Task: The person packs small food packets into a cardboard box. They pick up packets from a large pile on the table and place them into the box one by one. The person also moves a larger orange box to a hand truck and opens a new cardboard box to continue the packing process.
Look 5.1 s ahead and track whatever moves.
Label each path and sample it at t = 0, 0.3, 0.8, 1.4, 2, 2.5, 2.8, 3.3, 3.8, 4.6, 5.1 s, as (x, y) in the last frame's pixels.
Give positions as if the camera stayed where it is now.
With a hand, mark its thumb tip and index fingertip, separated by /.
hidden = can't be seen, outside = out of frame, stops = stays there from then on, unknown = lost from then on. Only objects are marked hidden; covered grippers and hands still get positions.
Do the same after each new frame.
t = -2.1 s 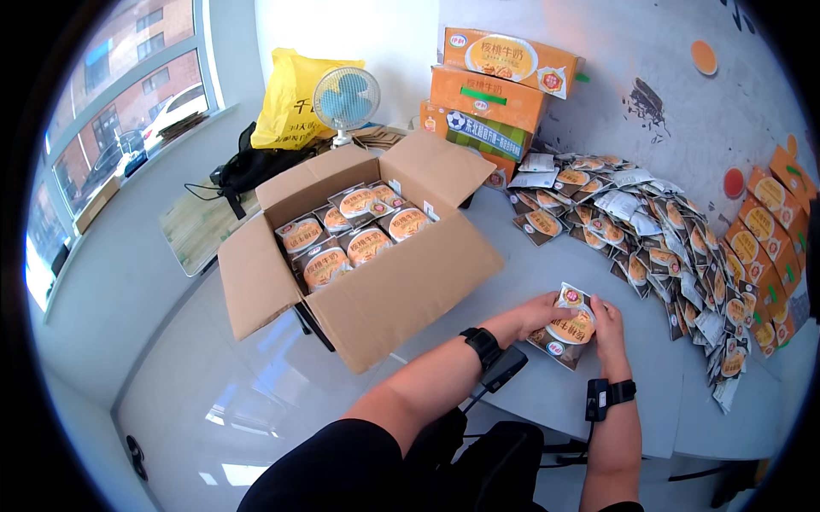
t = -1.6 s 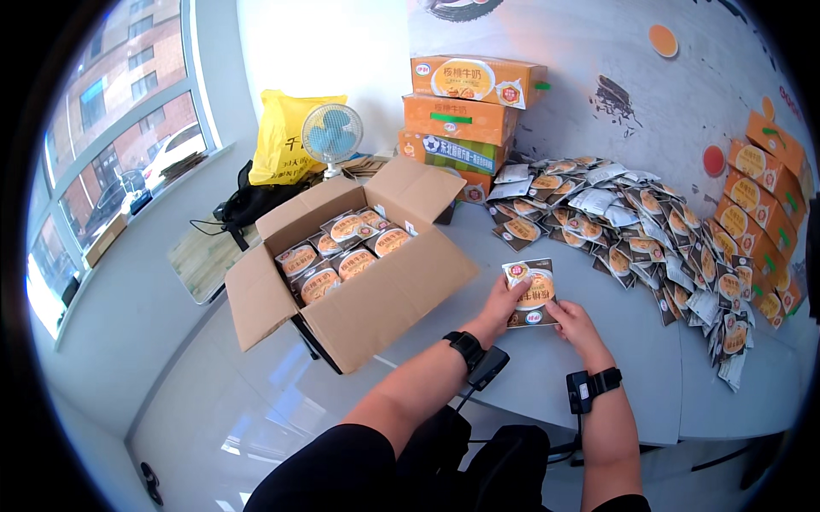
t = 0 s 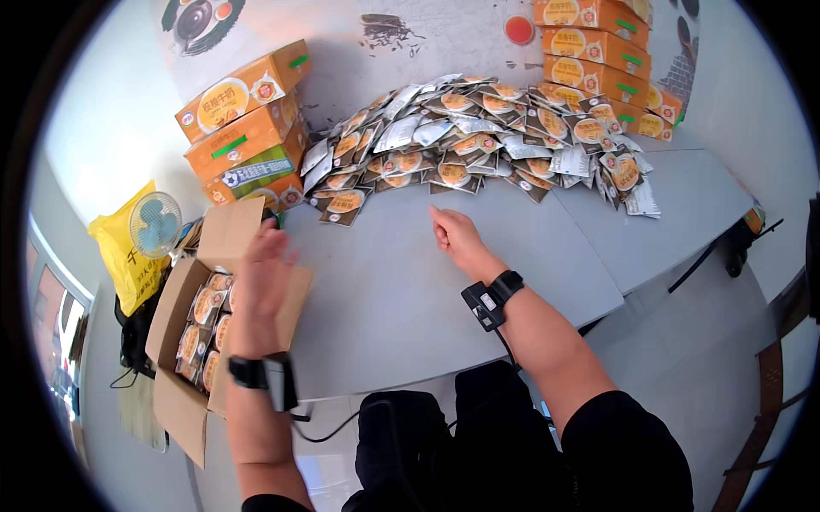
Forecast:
brown and orange food packet: (432, 132) (432, 132) (431, 133) (415, 157) (386, 223) (364, 260) (371, 261) (381, 263) (391, 254) (229, 254) (232, 306)
left hand: (265, 234)/(271, 221) (368, 251)/(378, 246) (381, 252)/(389, 251) (374, 252)/(386, 249) (350, 244)/(384, 245) (336, 246)/(363, 241) (357, 250)/(372, 242) (375, 246)/(382, 242) (389, 249)/(389, 244) (217, 256)/(228, 247) (210, 306)/(216, 314)
right hand: (433, 208)/(441, 227) (437, 208)/(440, 225) (436, 142)/(430, 158) (429, 152)/(426, 157) (410, 228)/(404, 229) (404, 236)/(396, 235) (401, 242)/(400, 253) (390, 262)/(390, 265) (396, 257)/(397, 249) (437, 201)/(422, 219) (441, 199)/(427, 216)

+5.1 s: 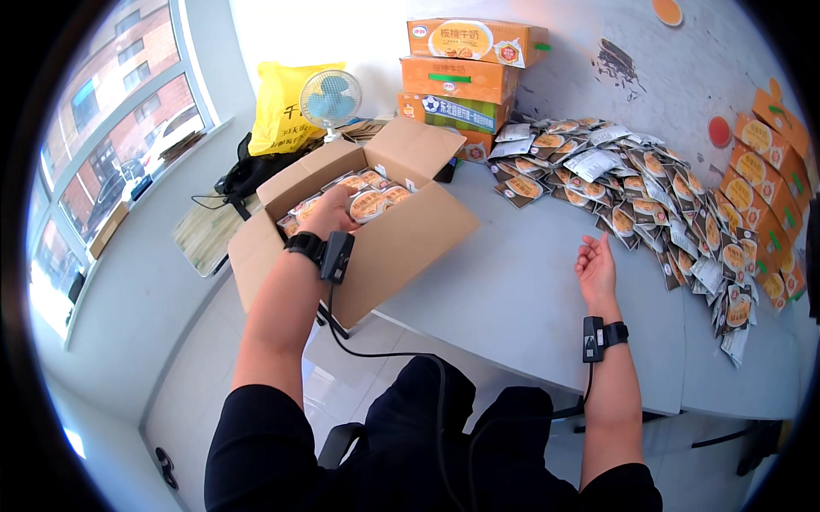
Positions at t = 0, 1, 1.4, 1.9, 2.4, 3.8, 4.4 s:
brown and orange food packet: (521, 188) (521, 188) (524, 186) (554, 237) (537, 250) (324, 249) (348, 263)
left hand: (352, 192)/(350, 202) (495, 187)/(495, 194) (506, 191)/(506, 192) (544, 242)/(542, 239) (528, 239)/(523, 243) (314, 247)/(317, 254) (238, 304)/(233, 312)
right hand: (605, 235)/(586, 241) (590, 238)/(573, 244) (588, 237)/(570, 243) (568, 239)/(548, 242) (556, 244)/(541, 231) (595, 257)/(570, 249) (508, 164)/(484, 182)

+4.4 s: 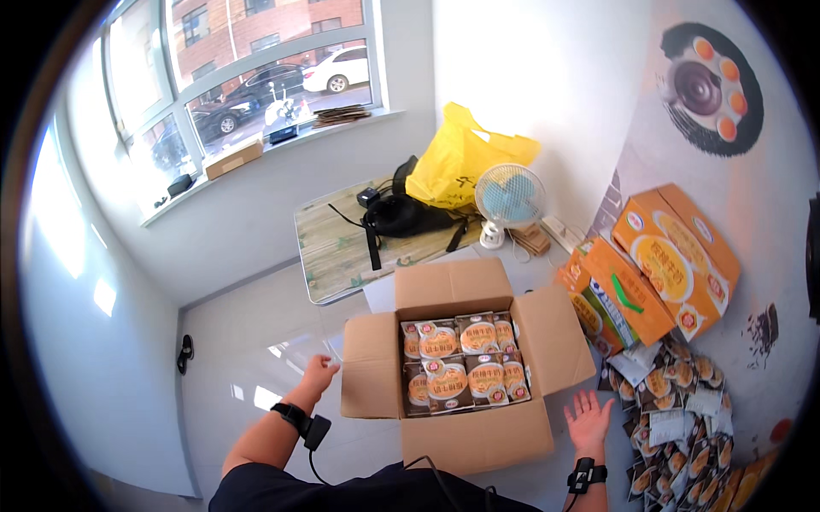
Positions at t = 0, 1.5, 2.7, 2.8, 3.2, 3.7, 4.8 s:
orange cardboard box of packets: (464, 367) (464, 350) (418, 340) (417, 339) (416, 338) (400, 333) (202, 406)
left hand: (340, 364)/(332, 360) (369, 335)/(379, 341) (372, 328)/(379, 331) (372, 325)/(377, 329) (366, 325)/(377, 328) (356, 320)/(371, 327) (175, 439)/(185, 441)
right hand: (614, 400)/(590, 391) (534, 389)/(544, 372) (485, 346)/(489, 357) (489, 324)/(492, 334) (479, 288)/(463, 302) (459, 290)/(442, 300) (164, 353)/(172, 367)

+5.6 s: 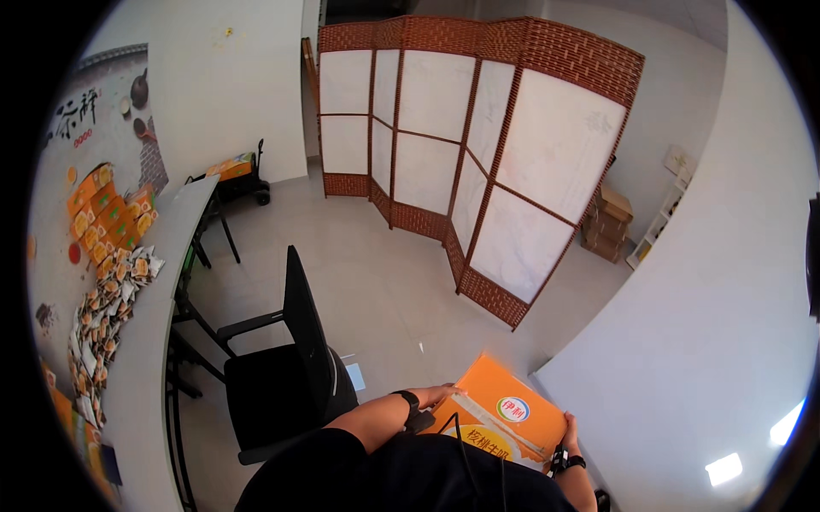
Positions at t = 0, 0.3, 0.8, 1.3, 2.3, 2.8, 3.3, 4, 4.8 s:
orange cardboard box of packets: (500, 420) (505, 372) (458, 306) (406, 245) (349, 195) (311, 181) (293, 171) (276, 161) (239, 158)
left hand: (468, 392)/(467, 392) (472, 348)/(471, 354) (420, 298)/(419, 305) (374, 243)/(368, 254) (322, 198)/(322, 208) (289, 186)/(289, 195) (272, 181)/(270, 190) (258, 161)/(258, 171) (224, 165)/(225, 173)
right hand: (570, 413)/(550, 413) (568, 365)/(550, 365) (506, 273)/(494, 282) (432, 215)/(425, 225) (374, 172)/(368, 181) (327, 160)/(323, 168) (301, 152)/(299, 159) (292, 145)/(289, 152) (244, 144)/(243, 149)

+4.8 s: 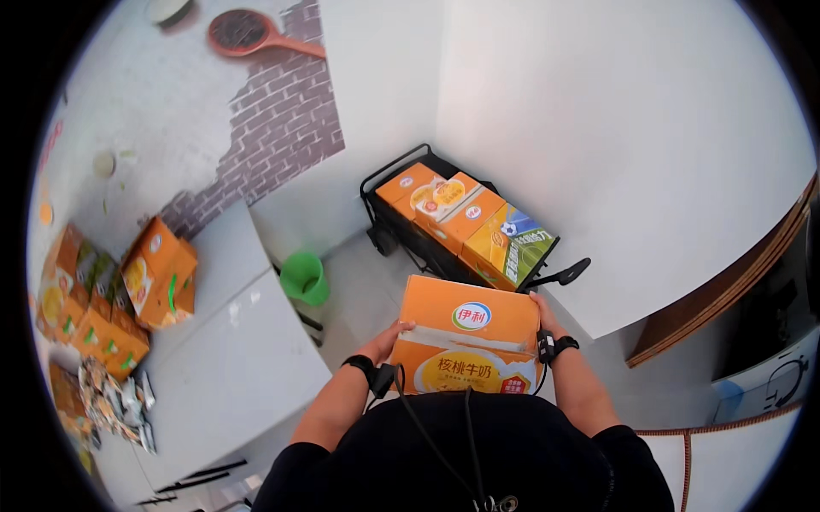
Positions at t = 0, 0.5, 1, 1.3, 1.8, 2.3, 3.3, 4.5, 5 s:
orange cardboard box of packets: (466, 342) (479, 263) (454, 202) (420, 171) (411, 167) (416, 178) stops
left hand: (413, 323)/(415, 319) (429, 257)/(423, 261) (415, 208)/(414, 215) (386, 198)/(391, 205) (384, 192)/(391, 199) (389, 199)/(399, 208) (393, 220)/(394, 225) (399, 495)/(398, 497) outside
right hand: (533, 291)/(517, 299) (528, 226)/(513, 237) (487, 172)/(479, 181) (435, 141)/(432, 149) (416, 140)/(419, 146) (420, 154)/(423, 159) (481, 178)/(483, 179) (401, 126)/(390, 137) (222, 313)/(221, 328)

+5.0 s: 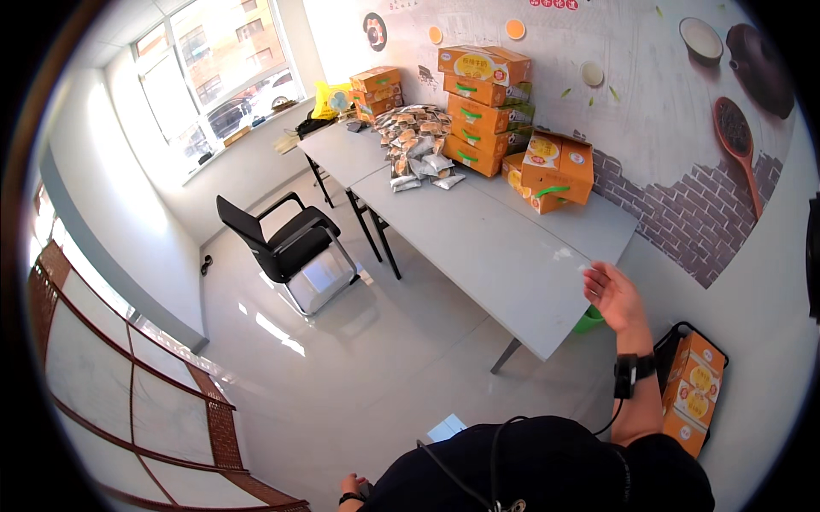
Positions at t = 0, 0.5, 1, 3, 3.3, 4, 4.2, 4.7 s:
orange cardboard box with loose flap: (484, 65) (484, 65) (484, 65) hidden (449, 49) (348, 95) (346, 117) (343, 134)
left hand: (362, 481)/(359, 480) (354, 443)/(353, 444) (328, 349)/(330, 352) (305, 216)/(306, 219) (307, 195)/(309, 197) (328, 124)/(339, 130) (321, 118)/(334, 122) (321, 132)/(331, 138)
right hand: (612, 266)/(598, 267) (508, 193)/(498, 195) (480, 116)/(480, 117) unknown

